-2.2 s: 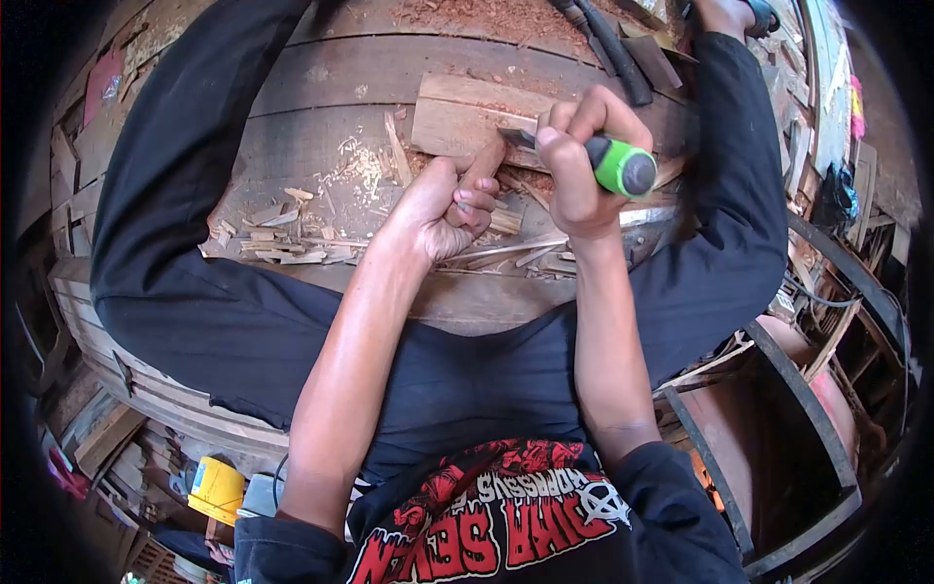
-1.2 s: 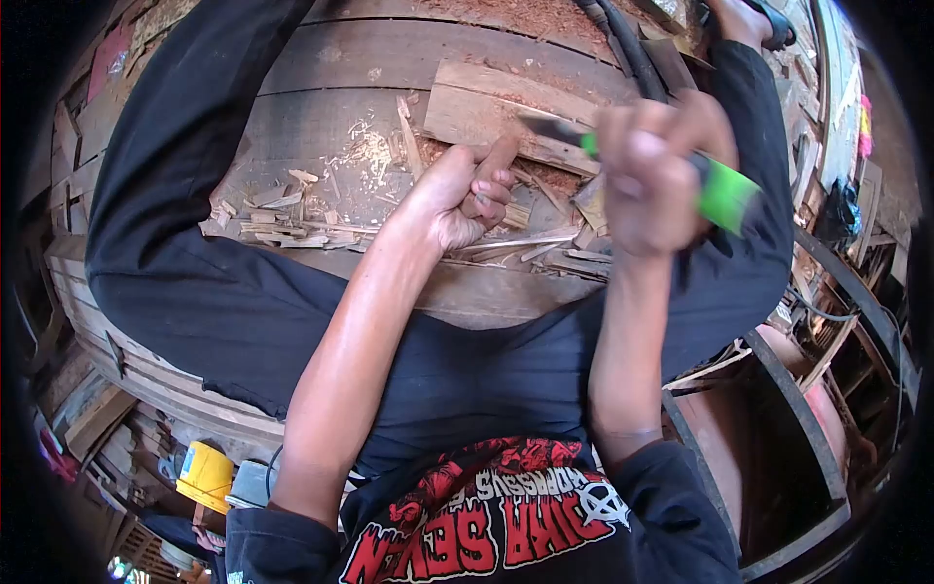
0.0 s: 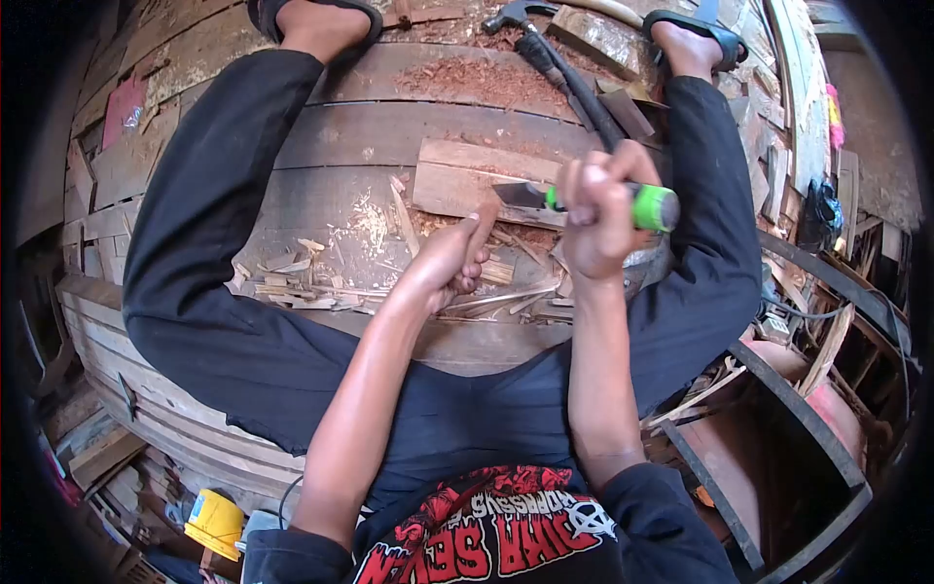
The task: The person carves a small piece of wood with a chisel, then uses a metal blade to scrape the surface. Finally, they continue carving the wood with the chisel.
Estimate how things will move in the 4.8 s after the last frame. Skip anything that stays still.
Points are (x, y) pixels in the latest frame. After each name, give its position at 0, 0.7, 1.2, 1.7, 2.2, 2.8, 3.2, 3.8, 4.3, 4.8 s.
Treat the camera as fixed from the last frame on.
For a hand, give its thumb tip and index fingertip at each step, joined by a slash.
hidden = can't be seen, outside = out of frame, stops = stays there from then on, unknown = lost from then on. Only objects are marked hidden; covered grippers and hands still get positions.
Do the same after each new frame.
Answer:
green and black handled chisel: (591, 201) (574, 217) (552, 220) (554, 229) (594, 229) (577, 217) (579, 207) (557, 198) (570, 235) (568, 220)
small reddish wood piece: (480, 234) (484, 223) (483, 224) (485, 222) (484, 214) stops
left hand: (476, 218)/(484, 237) (478, 216)/(491, 230) (481, 216)/(496, 230) (482, 210)/(493, 226) (480, 211)/(491, 224) (487, 211)/(490, 222) (489, 205)/(481, 221) (487, 213)/(471, 220) (490, 212)/(477, 219) (493, 204)/(478, 216)
right hand: (588, 172)/(606, 195) (557, 202)/(590, 221) (514, 207)/(547, 225) (508, 216)/(551, 230) (582, 218)/(616, 234) (566, 210)/(599, 216) (574, 193)/(603, 208) (531, 186)/(566, 201) (543, 222)/(582, 224) (532, 215)/(559, 218)

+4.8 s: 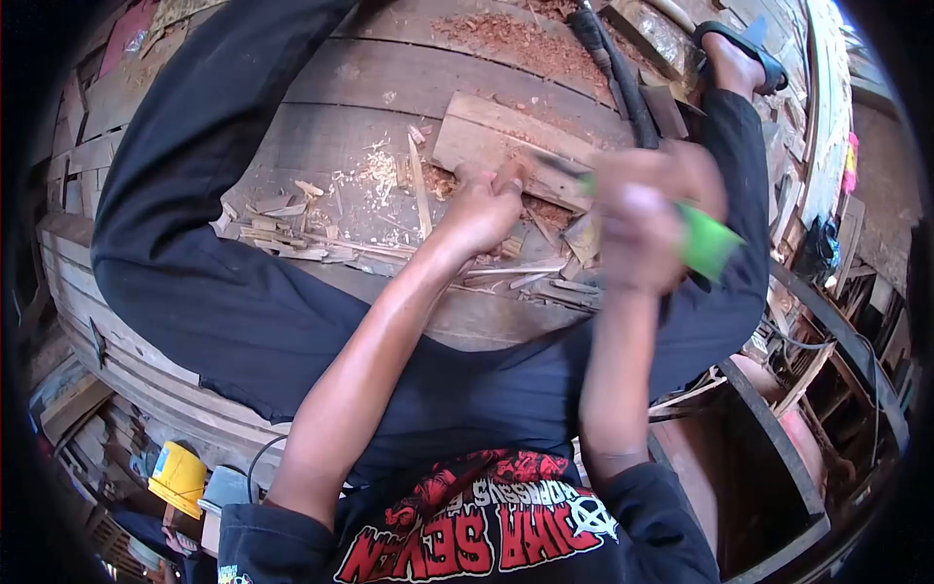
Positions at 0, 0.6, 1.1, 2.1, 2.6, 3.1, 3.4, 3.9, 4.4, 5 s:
green and black handled chisel: (642, 210) (616, 198) (657, 210) (675, 238) (599, 188) (610, 175) (717, 221) (730, 237) (715, 224) (651, 211)
small reddish wood piece: (508, 175) (508, 179) (512, 177) (515, 179) (517, 175) (520, 172) (529, 175) (529, 178) stops
left hand: (526, 173)/(504, 183) (520, 179)/(490, 169) (518, 188)/(487, 175) (521, 194)/(503, 171) (518, 200)/(500, 175) (517, 198)/(506, 178) (522, 202)/(519, 166) (520, 205)/(519, 173) (528, 204)/(529, 177) (536, 201)/(536, 183)
right hand: (607, 196)/(630, 206) (592, 174)/(618, 199) (649, 184)/(666, 205) (645, 206)/(671, 226) (599, 160)/(618, 188) (583, 148)/(604, 173) (774, 208)/(757, 229) (773, 214)/(764, 239) (769, 215)/(758, 245) (635, 176)/(653, 212)

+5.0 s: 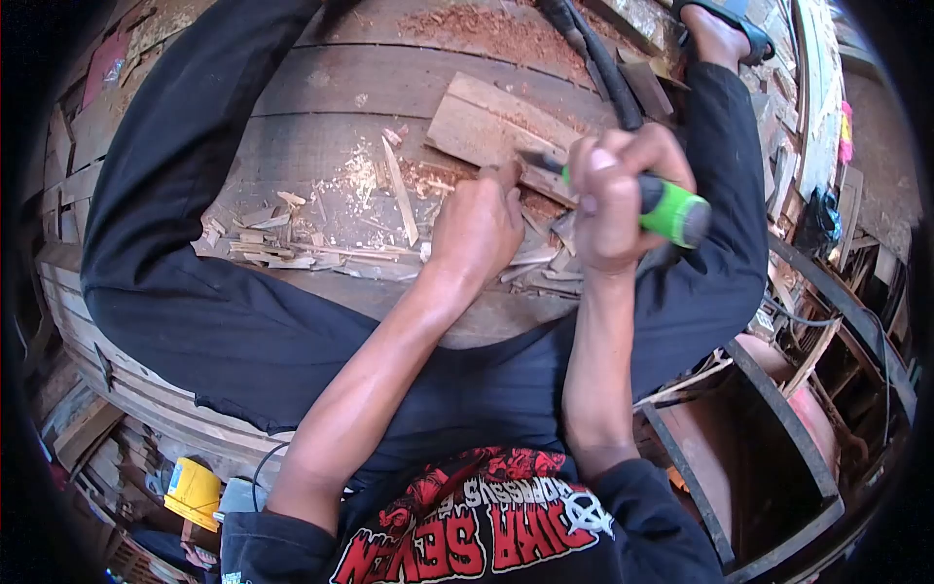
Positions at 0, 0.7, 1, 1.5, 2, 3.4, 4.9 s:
green and black handled chisel: (625, 193) (594, 188) (582, 188) (588, 185) (612, 196) (623, 204) (649, 204)
left hand: (513, 191)/(513, 173) (513, 195)/(512, 169) (514, 195)/(508, 178) (509, 202)/(496, 190) (500, 210)/(494, 197) (506, 213)/(498, 197) (518, 194)/(517, 182)
right hand: (604, 156)/(628, 193) (590, 154)/(613, 184) (573, 159)/(597, 187) (574, 161)/(601, 188) (592, 162)/(617, 190) (608, 176)/(627, 202) (615, 164)/(636, 196)

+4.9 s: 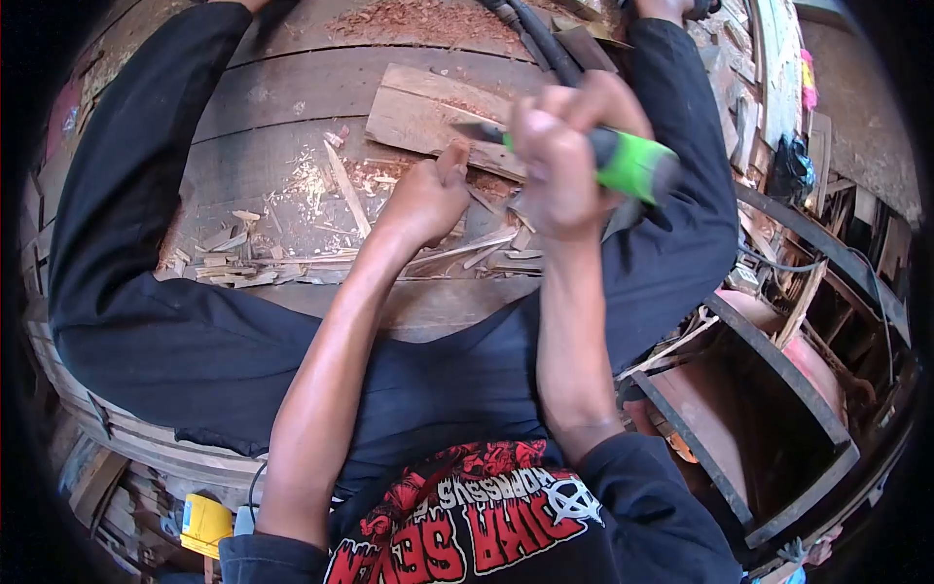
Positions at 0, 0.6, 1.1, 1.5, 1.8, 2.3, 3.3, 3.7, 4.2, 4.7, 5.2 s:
green and black handled chisel: (576, 152) (583, 159) (547, 148) (608, 160) (599, 161) (602, 160) (580, 184) (552, 186) (562, 175) (564, 202) (548, 194)
small reddish wood piece: (454, 158) (448, 162) (453, 167) (443, 179) (445, 180) (446, 181) (450, 183) stops
left hand: (459, 174)/(460, 163) (462, 160)/(462, 189) (452, 153)/(459, 180) (442, 160)/(455, 180) (446, 164)/(458, 181) (448, 167)/(460, 175) (451, 163)/(462, 165) (454, 164)/(463, 164) (454, 166)/(472, 163) stops
right hand: (531, 115)/(562, 146) (546, 122)/(573, 152) (512, 131)/(538, 158) (594, 123)/(605, 153) (569, 119)/(597, 151) (562, 118)/(584, 148) (528, 176)/(573, 184) (513, 167)/(559, 183) (549, 153)/(589, 175) (566, 185)/(588, 180) (503, 173)/(530, 173)

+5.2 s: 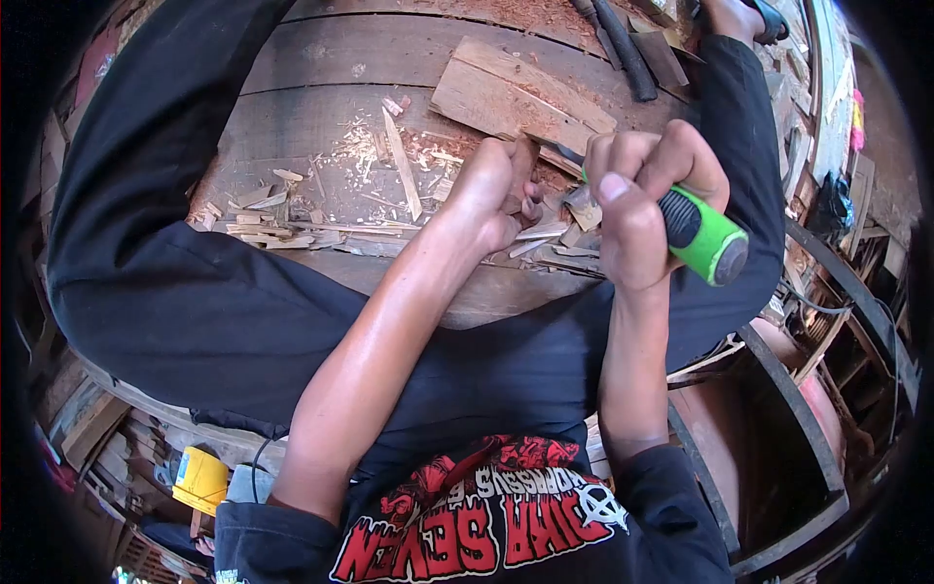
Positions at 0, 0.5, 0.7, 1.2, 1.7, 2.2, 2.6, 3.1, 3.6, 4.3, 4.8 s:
green and black handled chisel: (651, 207) (604, 174) (738, 217) (722, 193) (700, 188) (713, 188) (659, 163) (687, 169) (737, 195) (777, 212) (692, 130)
small reddish wood piece: (521, 171) (526, 170) (527, 167) (527, 169) (525, 170) (522, 167) (523, 165) (522, 167) (526, 166) (505, 141) (499, 142)
left hand: (526, 151)/(543, 154) (524, 150)/(544, 153) (523, 150)/(541, 155) (520, 150)/(539, 157) (521, 149)/(538, 159) (516, 147)/(541, 151) (521, 147)/(542, 149) (519, 146)/(539, 152) (523, 146)/(535, 158) (505, 163)/(490, 130) (509, 162)/(495, 134)
right hand: (608, 177)/(636, 182) (591, 158)/(615, 157) (782, 240)/(796, 251) (747, 179)/(755, 181) (721, 163)/(733, 188) (744, 163)/(750, 195) (665, 125)/(682, 160) (703, 135)/(714, 160) (793, 189)/(788, 209) (836, 253)/(788, 221) (732, 138)/(716, 154)

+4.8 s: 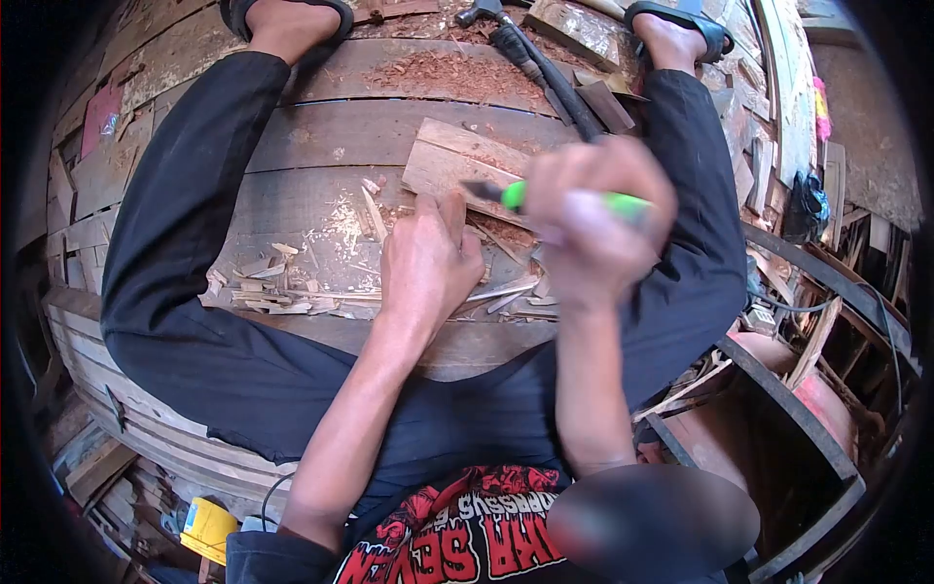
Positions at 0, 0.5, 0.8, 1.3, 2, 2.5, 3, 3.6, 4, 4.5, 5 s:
green and black handled chisel: (562, 203) (510, 215) (527, 201) (560, 208) (542, 191) (567, 207) (581, 245) (481, 226) (545, 208) (551, 198) (521, 199)
left hand: (463, 234)/(450, 211) (459, 231)/(441, 218) (455, 226)/(435, 214) (455, 230)/(438, 220) (453, 235)/(436, 220) (452, 235)/(435, 220) (451, 233)/(433, 219) (457, 236)/(439, 214) (454, 242)/(440, 218) (445, 241)/(442, 216) (436, 236)/(445, 206)
right hand: (591, 203)/(592, 215) (506, 212)/(523, 219) (510, 198)/(537, 206) (559, 212)/(567, 215) (554, 186)/(561, 195) (603, 213)/(603, 215) (636, 292)/(627, 272) (478, 226)/(497, 219) (602, 225)/(588, 208) (581, 192)/(580, 205) (533, 171)/(559, 198)

